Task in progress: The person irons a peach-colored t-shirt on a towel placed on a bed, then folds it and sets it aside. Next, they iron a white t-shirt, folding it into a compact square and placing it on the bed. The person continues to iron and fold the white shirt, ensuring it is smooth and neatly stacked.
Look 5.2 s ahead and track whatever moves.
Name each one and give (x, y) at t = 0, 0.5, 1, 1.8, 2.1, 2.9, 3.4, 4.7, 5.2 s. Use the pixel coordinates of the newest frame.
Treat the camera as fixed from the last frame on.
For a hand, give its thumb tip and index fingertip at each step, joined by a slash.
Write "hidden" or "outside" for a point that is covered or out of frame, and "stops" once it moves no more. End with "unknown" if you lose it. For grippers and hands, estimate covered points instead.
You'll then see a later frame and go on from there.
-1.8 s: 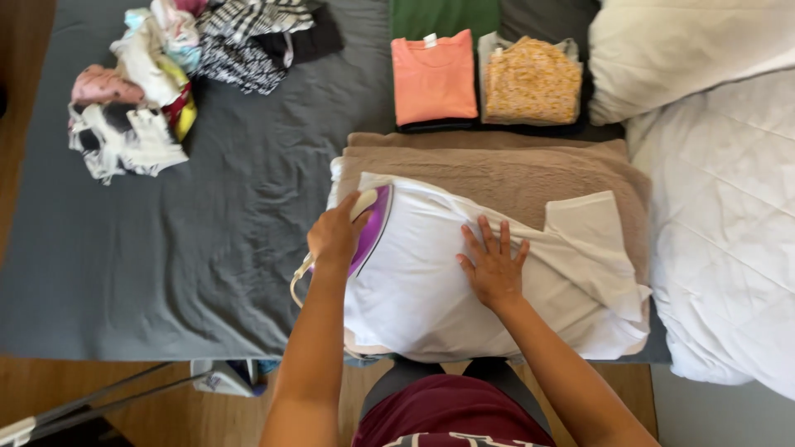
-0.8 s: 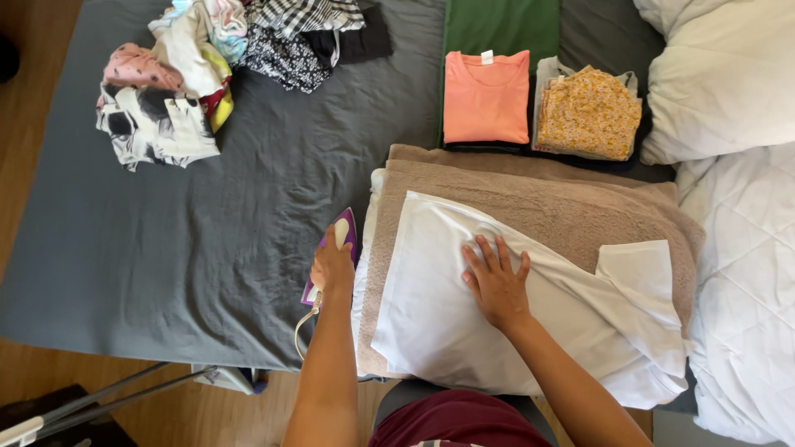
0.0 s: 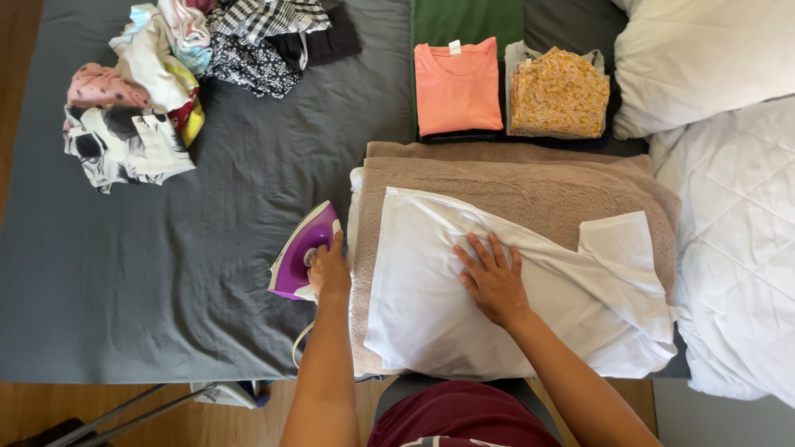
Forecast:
purple and white iron: (306, 255) (324, 262) stops
white t-shirt: (507, 292) (507, 292) (490, 290) (517, 304) (526, 321) (601, 202) (533, 243) (525, 230) (512, 238)
left hand: (339, 259)/(340, 234) (346, 257)/(349, 235) (384, 244)/(358, 246) (385, 260)/(369, 263) (379, 255)/(374, 258) (400, 245)/(400, 237) (384, 293)/(368, 292) (404, 167)/(387, 176) (389, 165)/(382, 171)
right hand: (462, 277)/(455, 249) (498, 292)/(491, 269) (629, 305)/(647, 299) (659, 339)/(660, 327) (691, 304)/(683, 300) outside (685, 311)/(701, 300) (527, 197)/(535, 174) (539, 208)/(563, 188)

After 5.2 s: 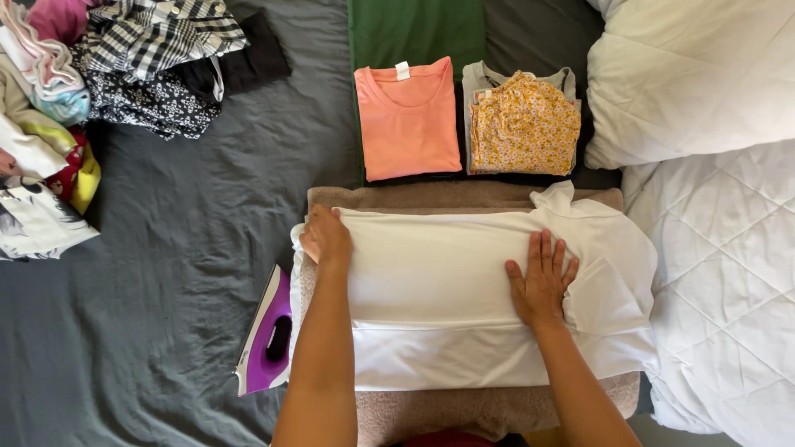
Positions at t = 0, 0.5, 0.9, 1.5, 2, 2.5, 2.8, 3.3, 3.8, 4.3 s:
white t-shirt: (478, 296) (489, 298) (472, 286) (486, 303) (486, 308) (488, 308) (482, 300) (507, 316) (523, 307) (523, 307)
left hand: (334, 211)/(327, 217) (392, 272)/(391, 267) (545, 324)/(528, 305) (575, 326)/(559, 323) (559, 340)/(570, 335) (592, 343)/(583, 340) (625, 325)/(609, 313) (649, 338)/(641, 323) (370, 350)/(363, 336) (312, 346)/(316, 338)
right hand: (507, 263)/(534, 235) (563, 280)/(559, 268) (608, 285)/(617, 268) (636, 338)/(644, 331) (632, 351)/(623, 333) (655, 336)/(656, 317) (630, 361)/(634, 344) (675, 368)/(665, 353) (596, 326)/(601, 319) (474, 370)/(470, 345)

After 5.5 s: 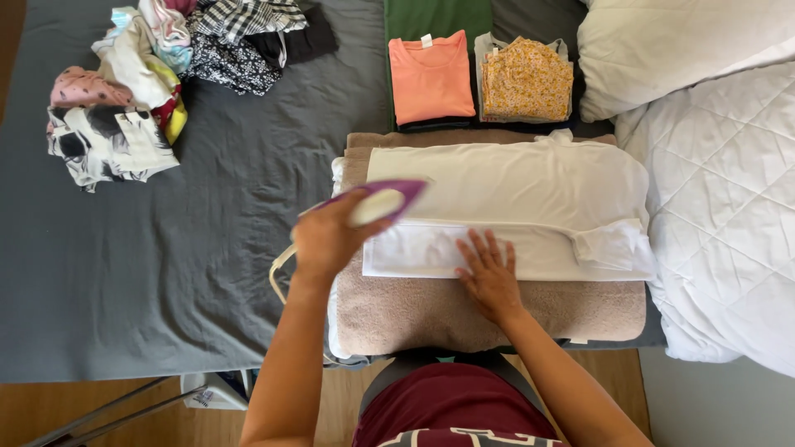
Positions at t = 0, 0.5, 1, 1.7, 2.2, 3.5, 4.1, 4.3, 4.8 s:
purple and white iron: (360, 211) (400, 262) (369, 263) (476, 250) (490, 249) (314, 237) (317, 256) (313, 257) (324, 288)
white t-shirt: (507, 211) (507, 211) (507, 211) (507, 211) (507, 211) (507, 211) (507, 211) (486, 214) (502, 224)
left hand: (389, 225)/(367, 196) (424, 268)/(428, 243) (381, 256)/(377, 234) (495, 253)/(495, 228) (506, 247)/(505, 222) (332, 239)/(342, 225) (342, 261)/(354, 253) (333, 259)/(348, 251) (341, 287)/(356, 273)
right hand: (456, 270)/(457, 241) (500, 268)/(505, 241) (500, 269)/(506, 241) (561, 272)/(576, 244) (560, 273)/(574, 240) (581, 287)/(573, 251) (596, 278)/(574, 240) (606, 276)/(582, 245) (620, 295)/(588, 271)

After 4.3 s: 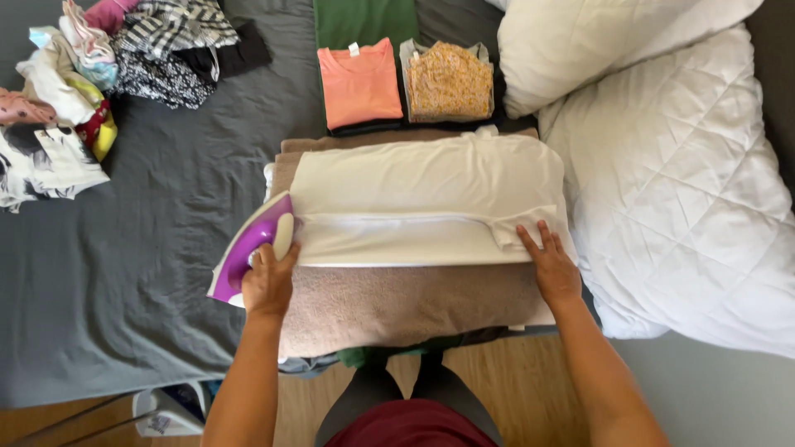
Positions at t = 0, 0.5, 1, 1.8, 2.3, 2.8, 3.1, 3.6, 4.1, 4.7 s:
purple and white iron: (253, 251) (264, 279) (247, 260) (272, 165) (270, 172) (269, 168) (264, 165) (255, 196) (254, 224) (247, 240)
white t-shirt: (429, 204) (441, 211) (429, 223) (429, 223) (416, 247) (412, 251) (418, 236) (430, 252) (434, 258) (434, 262)
left hand: (278, 255)/(294, 247) (289, 284)/(304, 269) (274, 256)/(282, 239) (303, 169)/(306, 172) (300, 180)/(304, 183) (300, 178)/(298, 184) (294, 180)/(290, 180) (283, 209)/(283, 211) (280, 234)/(282, 234) (268, 243)/(272, 247)
right hand: (546, 256)/(520, 227) (560, 274)/(528, 252) (530, 238)/(509, 213) (450, 190)/(470, 170) (511, 157)/(522, 144) (505, 172)/(524, 158) (519, 148)/(528, 144) (557, 230)/(565, 219) (566, 258)/(564, 242) (560, 273)/(542, 271)

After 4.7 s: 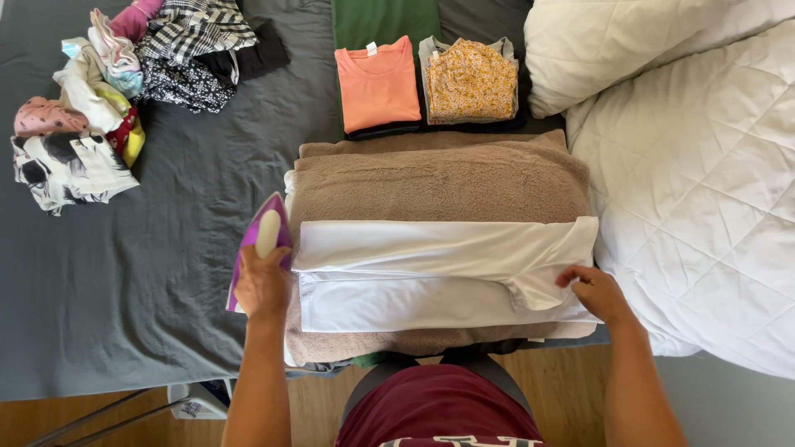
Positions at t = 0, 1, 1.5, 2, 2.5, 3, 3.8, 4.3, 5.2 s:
purple and white iron: (261, 255) (272, 249) (275, 228) (324, 258) (414, 248) (419, 239) (418, 244) (489, 232) (418, 220)
white t-shirt: (445, 276) (448, 273) (446, 275) (446, 275) (442, 280) (457, 273) (464, 271) (470, 266) (468, 266)
left hand: (281, 256)/(285, 261) (293, 267)/(297, 267) (307, 232)/(294, 195) (332, 251)/(337, 225) (420, 250)/(423, 218) (427, 240)/(424, 208) (425, 247)/(429, 217) (511, 233)/(516, 210) (431, 208)/(415, 190)
right hand: (577, 290)/(558, 286) (541, 287)/(520, 283) (460, 267)/(457, 244) (483, 260)/(496, 231) (597, 215)/(597, 239) (610, 211)/(600, 207) (609, 220)/(620, 224) (547, 311)/(553, 276) (574, 227)/(560, 231)

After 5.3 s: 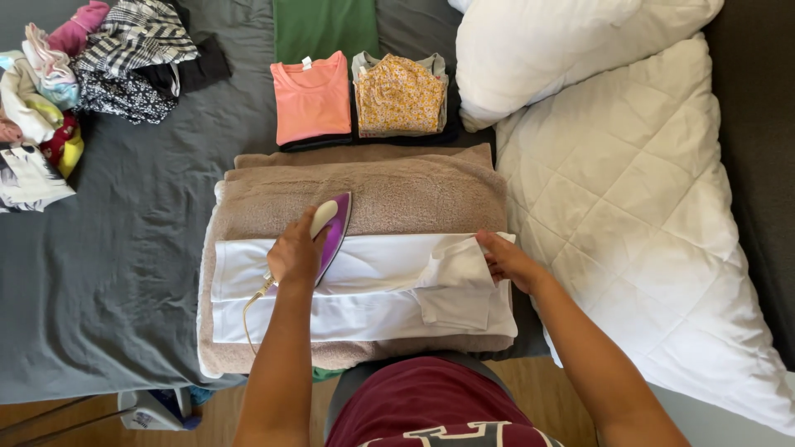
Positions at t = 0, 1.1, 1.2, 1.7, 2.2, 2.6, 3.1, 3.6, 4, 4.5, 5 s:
purple and white iron: (318, 241) (306, 246) (306, 246) (306, 246) (312, 240) (374, 230) (399, 255) (272, 289) (226, 294) (196, 301) (168, 302)
left hand: (329, 229)/(314, 211) (433, 279)/(423, 273) (427, 267)/(420, 267) (425, 271)/(416, 262) (331, 220)/(301, 195) (398, 236)/(401, 204) (440, 260)/(450, 234) (280, 277)/(270, 253) (220, 272)/(209, 253) (179, 277)/(170, 265) (147, 283)/(136, 269)
right hand: (477, 234)/(476, 235) (481, 277)/(489, 272) (493, 269)/(494, 268) (486, 280)/(488, 276) (489, 275)/(499, 269) (464, 296)/(461, 282) (463, 306)/(462, 282) (431, 300)/(440, 267) (427, 293)/(441, 265) (223, 281)/(249, 255) (247, 300)/(238, 280)

